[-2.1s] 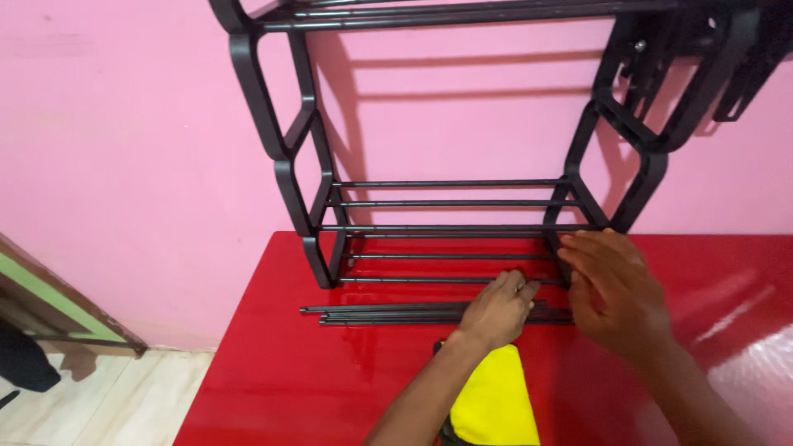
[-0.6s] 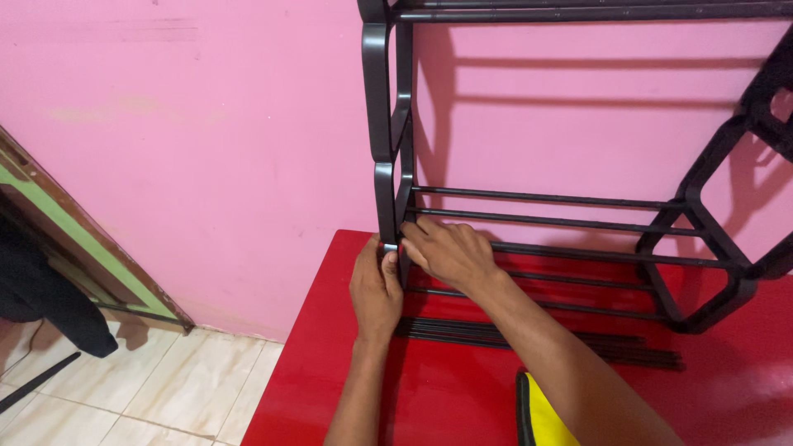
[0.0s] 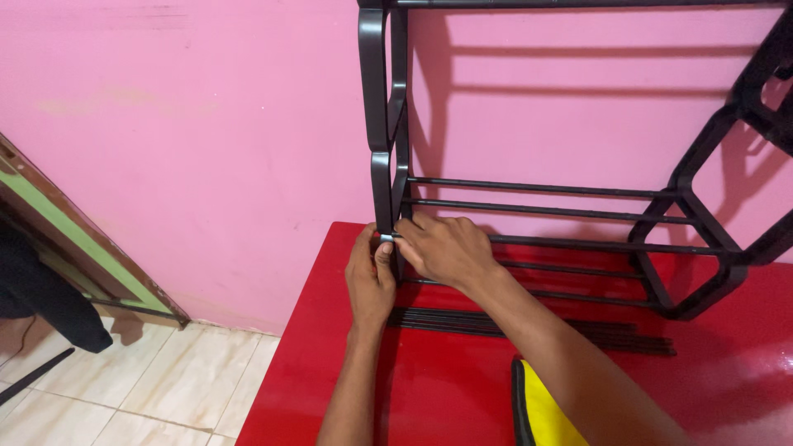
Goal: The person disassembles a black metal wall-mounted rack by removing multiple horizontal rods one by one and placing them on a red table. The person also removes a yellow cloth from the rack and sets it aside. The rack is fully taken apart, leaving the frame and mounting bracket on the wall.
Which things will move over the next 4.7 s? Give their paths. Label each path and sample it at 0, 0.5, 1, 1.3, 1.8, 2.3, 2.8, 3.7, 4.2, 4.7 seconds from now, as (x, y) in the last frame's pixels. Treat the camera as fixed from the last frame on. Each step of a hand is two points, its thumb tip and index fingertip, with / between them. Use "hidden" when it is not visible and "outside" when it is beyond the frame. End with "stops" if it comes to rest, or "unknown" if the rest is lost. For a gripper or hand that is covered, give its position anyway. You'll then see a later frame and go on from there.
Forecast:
black metal rod: (560, 243) (564, 243) (568, 244) (568, 244) (563, 241) (540, 240) (520, 253) (518, 314) (525, 307) (525, 307)
left hand: (386, 240)/(377, 223) (388, 244)/(380, 224) (429, 257)/(426, 235) (526, 272)/(534, 254) (689, 270)/(694, 242) (719, 259)/(696, 244) (688, 260)/(694, 235) (623, 333)/(636, 316) (629, 277)/(640, 255) (692, 230)/(688, 219)
right hand: (400, 244)/(406, 230) (459, 250)/(454, 230) (593, 264)/(590, 232) (694, 267)/(691, 248) (717, 286)/(770, 257) (698, 292)/(757, 261) (697, 294)/(752, 261) (703, 293)/(762, 265) (688, 290)/(709, 260) (677, 295)/(698, 255)

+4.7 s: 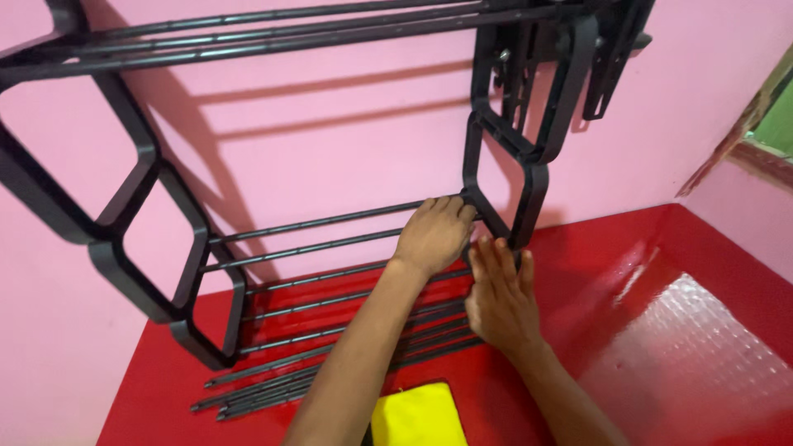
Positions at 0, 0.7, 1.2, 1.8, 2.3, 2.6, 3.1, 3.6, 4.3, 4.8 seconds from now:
black metal rod: (344, 242) (340, 243) (342, 245) (350, 240) (350, 241) (350, 241) (350, 245) (361, 242) (352, 248) (376, 297)
left hand: (470, 227)/(466, 217) (479, 227)/(466, 220) (478, 231)/(467, 222) (437, 249)/(441, 209) (230, 318)/(197, 302) (198, 322)/(149, 311) (197, 320)/(139, 309) (196, 321)/(139, 309) (197, 322)/(142, 311) (188, 324)/(153, 302)
right hand: (476, 286)/(476, 249) (486, 289)/(481, 253) (495, 282)/(487, 274) (497, 277)/(489, 269) (459, 293)/(452, 278) (379, 309)/(362, 287) (231, 288)/(217, 259) (216, 270)/(220, 252) (228, 274)/(244, 254) (271, 332)/(248, 309)

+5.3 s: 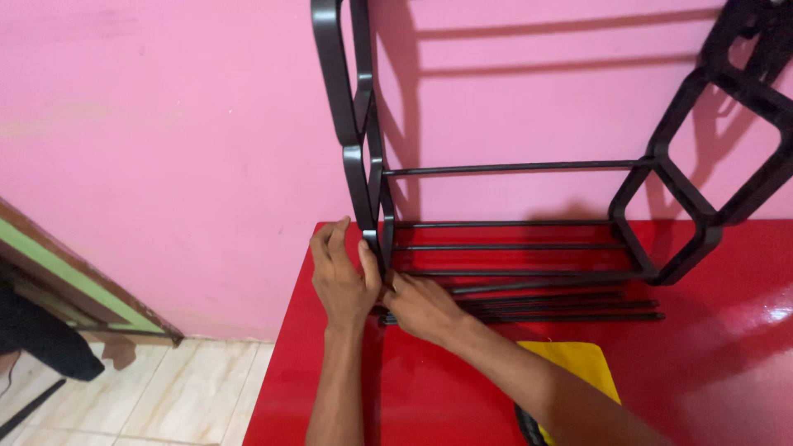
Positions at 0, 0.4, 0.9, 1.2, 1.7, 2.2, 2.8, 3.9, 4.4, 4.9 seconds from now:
black metal rod: (514, 285) (518, 299) (508, 304) hidden hidden hidden hidden hidden hidden hidden
black metal rod: (515, 167) (515, 167) (515, 167) (504, 168) (506, 172) (509, 169) (505, 160) (489, 165) (473, 166) (461, 170)
left hand: (361, 240)/(343, 217) (369, 239)/(348, 215) (372, 240)/(370, 217) (378, 255)/(377, 220) (386, 266)/(375, 224) (386, 267)/(376, 230) (395, 260)/(391, 226) (608, 173)/(607, 154) (607, 170)/(598, 164) (600, 181)/(592, 169)
right hand: (398, 301)/(381, 288) (393, 306)/(390, 303) (426, 218)/(421, 209) (400, 191)/(391, 171) (372, 183)/(376, 171) (380, 187)/(385, 172) (441, 187)/(425, 158) (625, 249)/(621, 229) stops

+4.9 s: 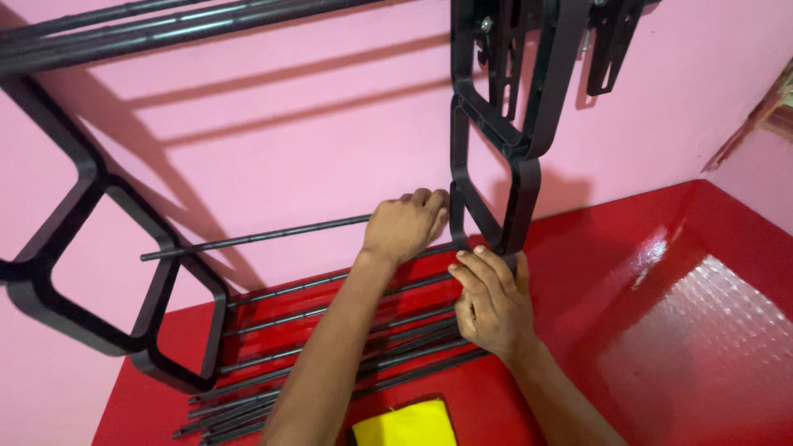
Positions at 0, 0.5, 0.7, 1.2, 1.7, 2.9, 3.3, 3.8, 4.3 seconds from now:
black metal rod: (295, 230) (301, 272) (303, 278) (309, 267) (352, 308) (336, 363) hidden hidden hidden
black metal rod: (248, 22) (248, 22) (248, 22) (248, 22) (248, 22) (248, 22) (248, 22) outside (292, 9)
left hand: (445, 214)/(437, 201) (442, 265)/(440, 251) (422, 279)/(431, 261) (363, 271)/(360, 254) (411, 271)/(405, 252) (325, 366)/(336, 336) outside outside outside
right hand: (469, 285)/(456, 267) (476, 289)/(459, 268) (477, 288)/(460, 270) (475, 286)/(459, 267) (482, 290)/(461, 268) (469, 287)/(452, 273) (357, 270)/(348, 246) outside outside

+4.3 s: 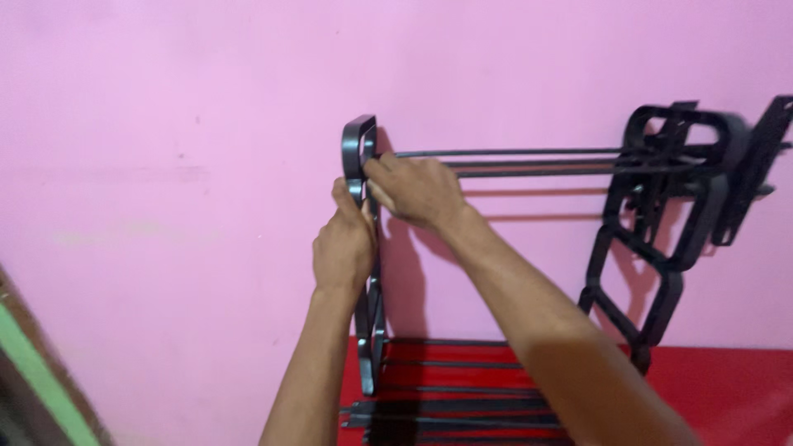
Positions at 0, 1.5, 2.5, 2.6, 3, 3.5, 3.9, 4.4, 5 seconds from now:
black metal rod: (533, 172) (517, 181) (494, 172) (485, 172) (476, 175) (476, 176) (464, 174) (434, 199) (469, 378)
left hand: (369, 204)/(337, 182) (366, 219)/(335, 193) (645, 182)/(655, 160) (653, 173)/(660, 160) (668, 165)/(655, 163) (668, 166)/(654, 161) (664, 171)/(633, 161) (639, 196)/(616, 192) (576, 380)/(576, 370)
right hand: (371, 186)/(378, 173) (427, 202)/(415, 186) (688, 202)/(750, 119) (686, 205)/(746, 119) (682, 210)/(745, 124) (684, 210)/(744, 126) (683, 212)/(739, 132) (701, 231)/(733, 143) (741, 236)/(751, 153)

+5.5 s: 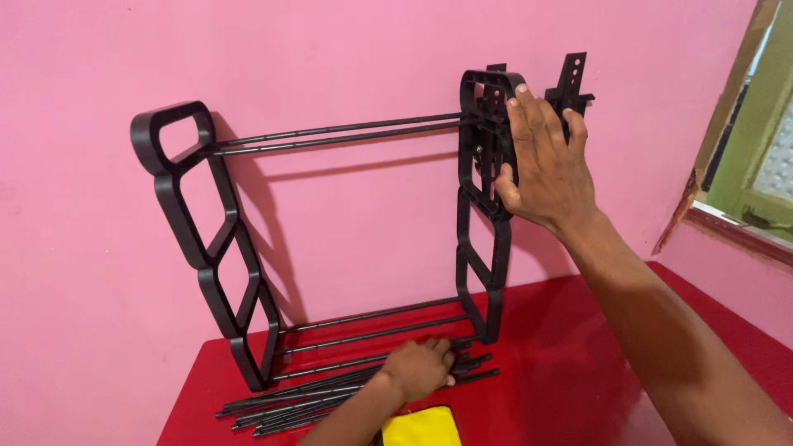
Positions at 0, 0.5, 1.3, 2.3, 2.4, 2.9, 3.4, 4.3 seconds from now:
black metal rod: (341, 139) (341, 139) (324, 141) (320, 148) (322, 149) (336, 153) (347, 155) (347, 145)
left hand: (451, 382)/(443, 362) (445, 194)/(446, 181) (460, 126)/(455, 120) (473, 134)/(459, 121) (477, 135)/(460, 123) (447, 163)/(438, 146) (208, 149)/(181, 101) (130, 146)/(98, 128)
right hand: (512, 173)/(518, 104) (498, 147)/(515, 68) (497, 151)/(508, 66) (502, 151)/(516, 73) (503, 153)/(515, 74) (508, 153)/(520, 70) (475, 162)/(488, 86) (187, 165)/(186, 150)

